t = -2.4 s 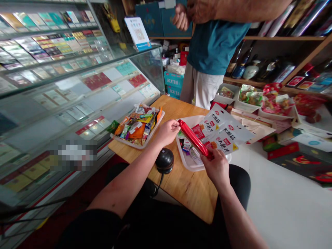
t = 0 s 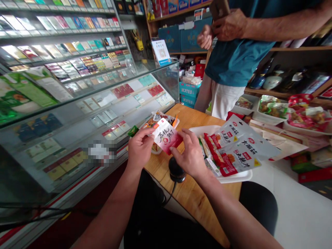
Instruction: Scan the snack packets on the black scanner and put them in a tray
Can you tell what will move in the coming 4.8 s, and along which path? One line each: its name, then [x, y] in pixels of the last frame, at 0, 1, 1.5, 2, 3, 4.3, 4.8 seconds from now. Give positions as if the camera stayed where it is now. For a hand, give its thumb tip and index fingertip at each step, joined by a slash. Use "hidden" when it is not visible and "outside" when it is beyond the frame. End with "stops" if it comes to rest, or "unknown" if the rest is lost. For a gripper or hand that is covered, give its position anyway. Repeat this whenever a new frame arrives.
white and red snack pouch: [166, 136] [177, 135] [177, 140] [177, 142] [187, 139] [229, 147] [223, 140]
left hand: [154, 135]/[155, 130] [172, 141]/[172, 141] [169, 142]/[170, 144] [169, 144]/[170, 146] [178, 140]/[179, 141] [226, 153]/[224, 143] [174, 146]/[174, 144]
right hand: [173, 148]/[177, 134] [184, 139]/[183, 139] [185, 143]/[186, 148] [184, 146]/[185, 150] [192, 146]/[192, 149] [235, 154]/[236, 153] [215, 149]/[215, 148]

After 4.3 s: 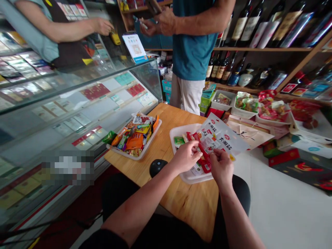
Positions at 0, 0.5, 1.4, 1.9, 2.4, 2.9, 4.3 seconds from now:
white and red snack pouch: [209, 145] [204, 138] stops
orange and white snack packet: [117, 139] [117, 139] [117, 137] [121, 135] [163, 150] [160, 151] [160, 139]
left hand: [202, 154]/[201, 143] [151, 152]/[152, 149] [107, 142]/[109, 141] [110, 142]/[112, 143] [147, 165]/[150, 159] [145, 154]/[147, 153] [153, 150]/[152, 153]
right hand: [212, 153]/[213, 151] [193, 150]/[194, 148] [174, 151]/[175, 150] [161, 151]/[163, 151] [156, 148]/[155, 150] [159, 152]/[158, 150] [164, 149]/[166, 153]

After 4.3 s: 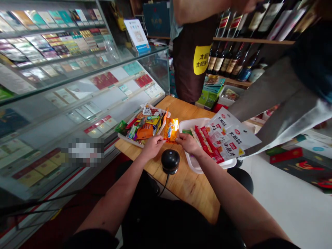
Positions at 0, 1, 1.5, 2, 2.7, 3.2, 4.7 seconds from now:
orange and white snack packet: [172, 130] [172, 134] [174, 131] [195, 131] [198, 132] [197, 133] [196, 134]
green snack packet: [121, 127] [121, 127] [121, 127] [121, 127] [121, 127] [122, 127] [167, 140]
left hand: [165, 140]/[164, 143] [165, 143]/[164, 146] [167, 141]/[167, 143] [182, 130]/[185, 131] [161, 129]/[163, 127] [124, 133]/[122, 130] [154, 149]/[157, 147]
right hand: [176, 140]/[178, 143] [176, 144]/[178, 147] [178, 141]/[179, 145] [187, 140]/[187, 141] [192, 135]/[192, 137] [185, 136]/[186, 137] [170, 145]/[174, 148]

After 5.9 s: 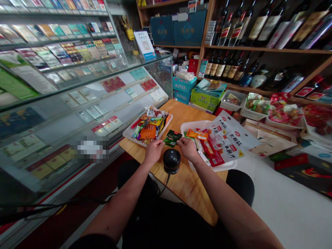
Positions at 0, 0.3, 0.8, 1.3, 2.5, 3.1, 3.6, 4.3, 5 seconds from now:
green snack packet: [173, 138] [174, 139] [174, 139] [174, 139] [174, 140] [197, 142] [200, 154] hidden hidden
left hand: [165, 142]/[165, 142] [165, 143]/[166, 143] [165, 143]/[166, 144] [165, 143]/[167, 145] [165, 142]/[165, 143] [185, 143]/[185, 143] [196, 154]/[195, 153] [144, 139]/[143, 137] [135, 135]/[133, 135]
right hand: [177, 141]/[179, 146] [179, 142]/[179, 146] [178, 142]/[179, 146] [179, 142]/[180, 146] [180, 141]/[180, 145] [200, 145]/[201, 150] [205, 156]/[205, 156] [189, 152]/[189, 152] [168, 144]/[167, 146]

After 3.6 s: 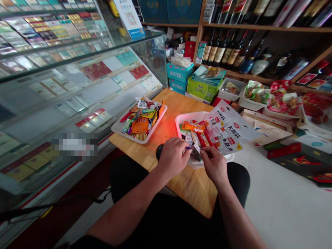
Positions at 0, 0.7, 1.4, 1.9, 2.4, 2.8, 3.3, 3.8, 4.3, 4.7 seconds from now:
thin blue-green snack stick: hidden hidden hidden [134, 127] [159, 140] [163, 138] stops
left hand: [191, 150]/[190, 149] [134, 135]/[132, 132] [124, 130]/[122, 130] [132, 130]/[133, 127] [152, 142]/[153, 136] [156, 140]/[156, 137] [157, 139]/[158, 136] stops
right hand: [201, 151]/[201, 151] [184, 148]/[183, 147] [159, 140]/[158, 142] [160, 139]/[160, 139] [168, 137]/[168, 139] [171, 136]/[174, 140] [174, 138]/[173, 141] stops

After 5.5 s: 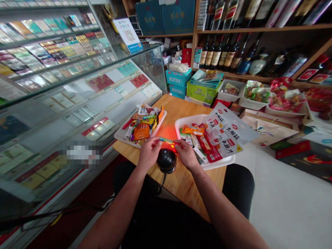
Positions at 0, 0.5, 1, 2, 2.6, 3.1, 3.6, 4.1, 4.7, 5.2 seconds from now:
thin blue-green snack stick: [167, 141] [186, 137] [187, 138] hidden hidden hidden hidden hidden hidden hidden
green snack packet: hidden hidden hidden [130, 120] [150, 131] [158, 135] [158, 137] [159, 134] [162, 140] [163, 139]
left hand: [161, 142]/[161, 138] [180, 136]/[182, 133] [179, 137]/[180, 133] [135, 129]/[134, 122] [145, 137]/[147, 133] [161, 145]/[160, 140] [155, 141]/[159, 137] [156, 137]/[157, 142] [157, 141]/[155, 147] [158, 141]/[156, 146]
right hand: [175, 145]/[173, 143] [189, 144]/[188, 142] [194, 144]/[193, 141] [179, 140]/[178, 137] [165, 139]/[165, 135] [164, 147]/[163, 144] [168, 142]/[169, 139] [168, 135]/[169, 142] [169, 140]/[172, 145] [170, 140]/[172, 145]

